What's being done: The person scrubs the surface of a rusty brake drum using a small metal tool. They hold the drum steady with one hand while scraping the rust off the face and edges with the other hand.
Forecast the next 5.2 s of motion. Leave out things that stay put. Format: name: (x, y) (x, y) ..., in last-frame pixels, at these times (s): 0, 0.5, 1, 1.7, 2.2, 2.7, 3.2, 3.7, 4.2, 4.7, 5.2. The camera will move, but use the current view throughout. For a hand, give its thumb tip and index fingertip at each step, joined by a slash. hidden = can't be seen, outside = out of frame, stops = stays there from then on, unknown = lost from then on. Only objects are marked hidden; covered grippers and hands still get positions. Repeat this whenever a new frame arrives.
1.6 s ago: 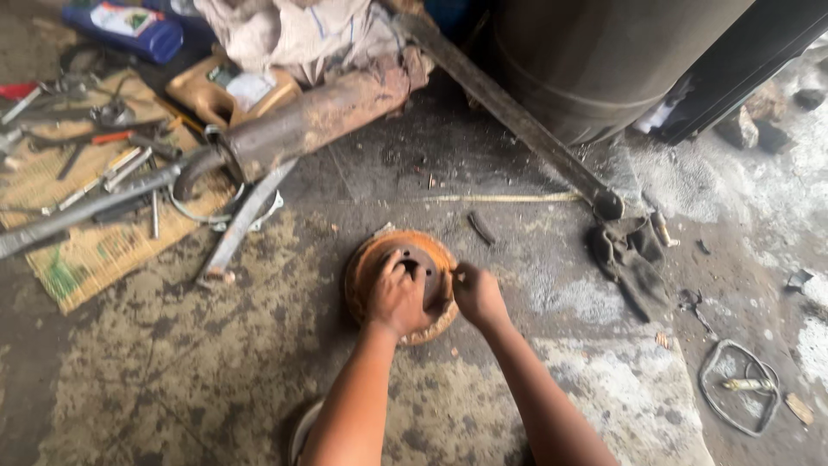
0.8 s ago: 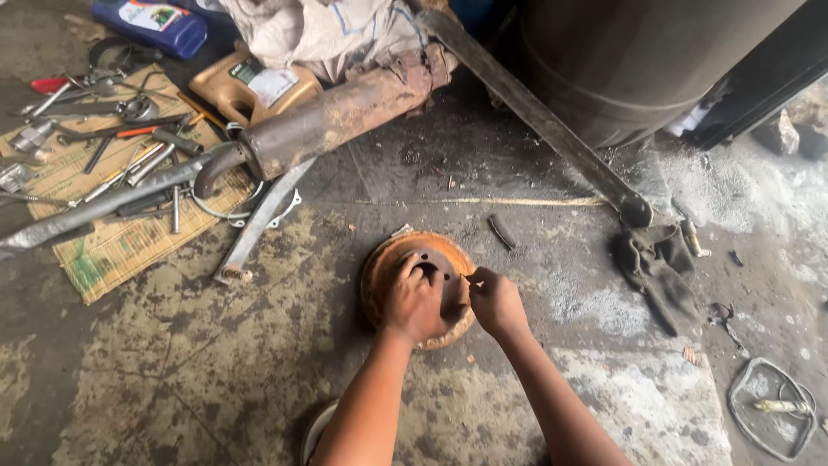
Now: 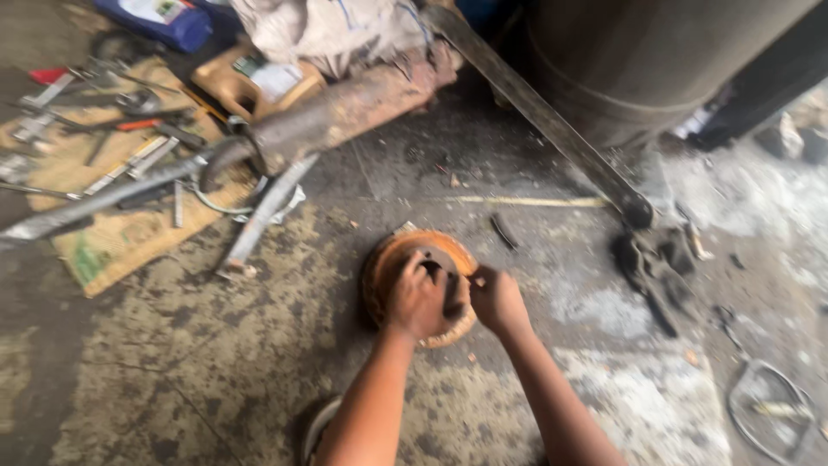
small metal scraping tool: (471, 278) (476, 267) (481, 291) (475, 272) (470, 285) (468, 276) (472, 272) (467, 262) (468, 272) (468, 270) (463, 257)
left hand: (458, 311)/(441, 270) (463, 305)/(444, 275) (461, 299)/(447, 274) (465, 302)/(447, 264) (459, 292)/(440, 278) (462, 302)/(440, 272) (467, 306)/(442, 267) (464, 305)/(438, 265) (467, 311)/(437, 276) (466, 308)/(434, 279) (464, 304)/(436, 276)

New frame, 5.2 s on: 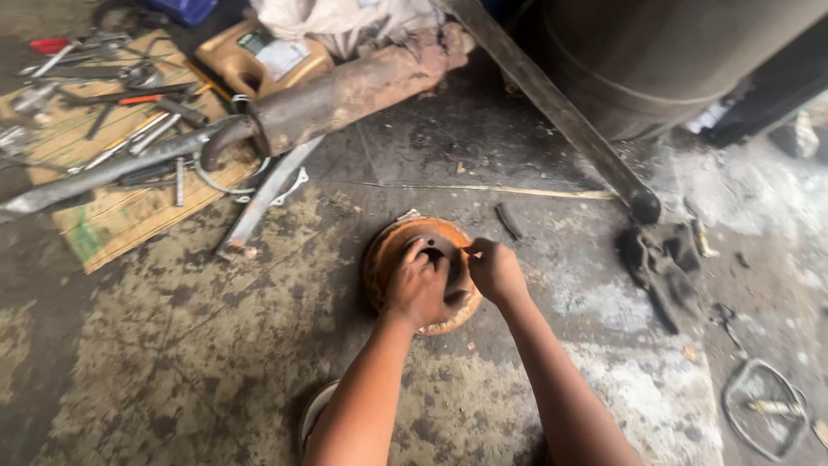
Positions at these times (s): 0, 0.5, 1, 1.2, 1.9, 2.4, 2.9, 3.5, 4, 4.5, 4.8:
small metal scraping tool: (468, 251) (469, 256) (470, 246) (472, 251) (468, 248) (475, 252) (471, 251) (466, 243) (475, 259) (484, 274) (483, 270)
right hand: (475, 265)/(472, 258) (471, 257)/(469, 250) (472, 252)/(468, 245) (471, 251)/(469, 247) (467, 247)/(464, 248) (478, 257)/(474, 253) (474, 255)/(467, 249) (474, 249)/(469, 241) (515, 292)/(504, 278) (485, 269)/(487, 283) (481, 265)/(485, 276)

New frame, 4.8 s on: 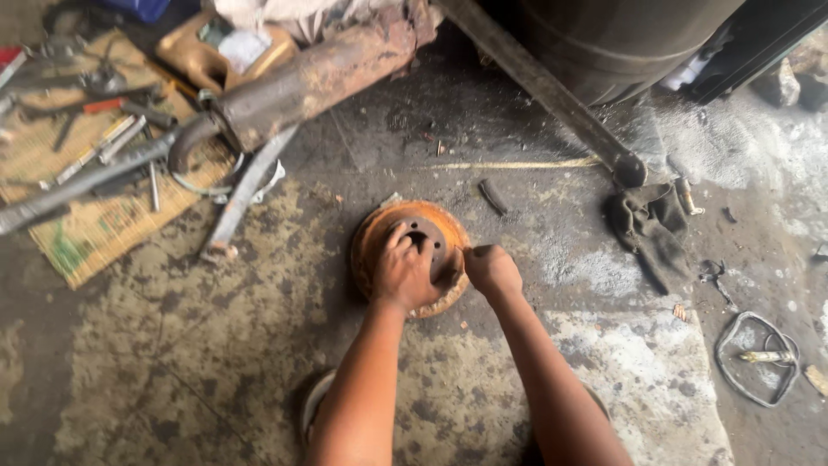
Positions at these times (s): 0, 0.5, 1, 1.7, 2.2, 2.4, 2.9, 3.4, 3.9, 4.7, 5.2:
small metal scraping tool: (463, 252) (462, 255) (456, 248) (458, 266) (460, 254) (461, 269) (461, 257) (461, 276) (460, 266) stops
left hand: (450, 276)/(427, 240) (455, 280)/(426, 246) (454, 280)/(425, 252) (450, 284)/(427, 251) (437, 259)/(426, 247) (431, 259)/(424, 251) (434, 260)/(425, 241) (429, 264)/(424, 245) (429, 266)/(422, 252) (429, 271)/(421, 262) (430, 262)/(424, 246)
right hand: (461, 248)/(467, 258) (462, 250)/(470, 260) (464, 250)/(474, 261) (463, 258)/(473, 272) (461, 267)/(472, 278) (466, 264)/(471, 274) (461, 261)/(467, 273) (462, 264)/(468, 278) (462, 269)/(468, 279) (456, 275)/(468, 287) (461, 261)/(469, 272)

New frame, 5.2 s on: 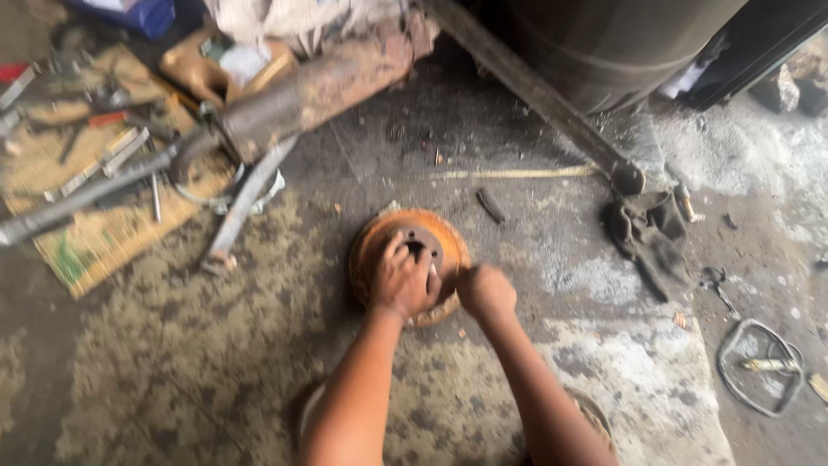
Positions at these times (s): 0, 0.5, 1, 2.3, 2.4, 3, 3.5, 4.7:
left hand: (430, 269)/(425, 254) (430, 273)/(423, 259) (432, 270)/(424, 259) (431, 276)/(422, 261) (432, 274)/(423, 260) (432, 282)/(424, 273) (437, 269)/(428, 260) (441, 262)/(421, 249)
right hand: (463, 268)/(472, 279) (461, 270)/(468, 281) (460, 273)/(468, 287) (458, 276)/(465, 286) (458, 277)/(465, 288) (454, 284)/(460, 291) (477, 271)/(476, 285) (466, 259)/(467, 286)

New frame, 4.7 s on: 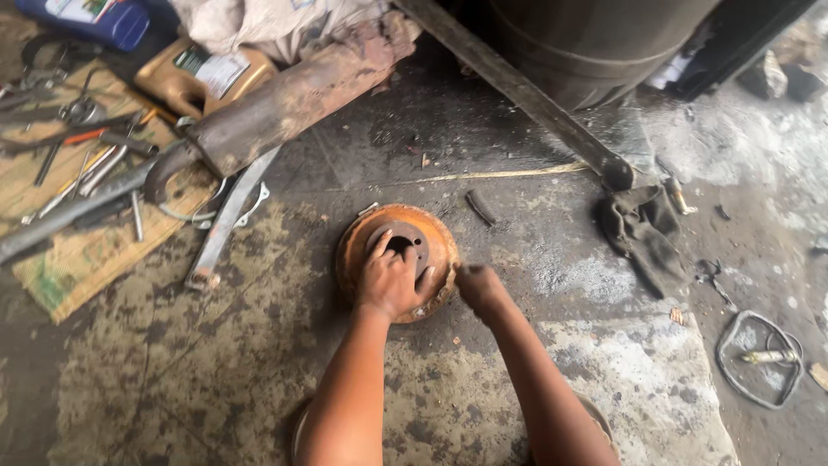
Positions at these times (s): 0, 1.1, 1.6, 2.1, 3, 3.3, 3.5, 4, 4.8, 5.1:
small metal scraping tool: (457, 269) (448, 279) (452, 273) (456, 277) (453, 280) (455, 287) (448, 277) (449, 287) stops
right hand: (456, 264)/(457, 290) (452, 270)/(455, 291) (447, 269)/(453, 297) (452, 262)/(453, 288) (450, 261)/(454, 289) (453, 271)/(451, 294) (451, 272)/(452, 300) (447, 271)/(445, 294) (445, 282)/(442, 309) (446, 282)/(436, 310)

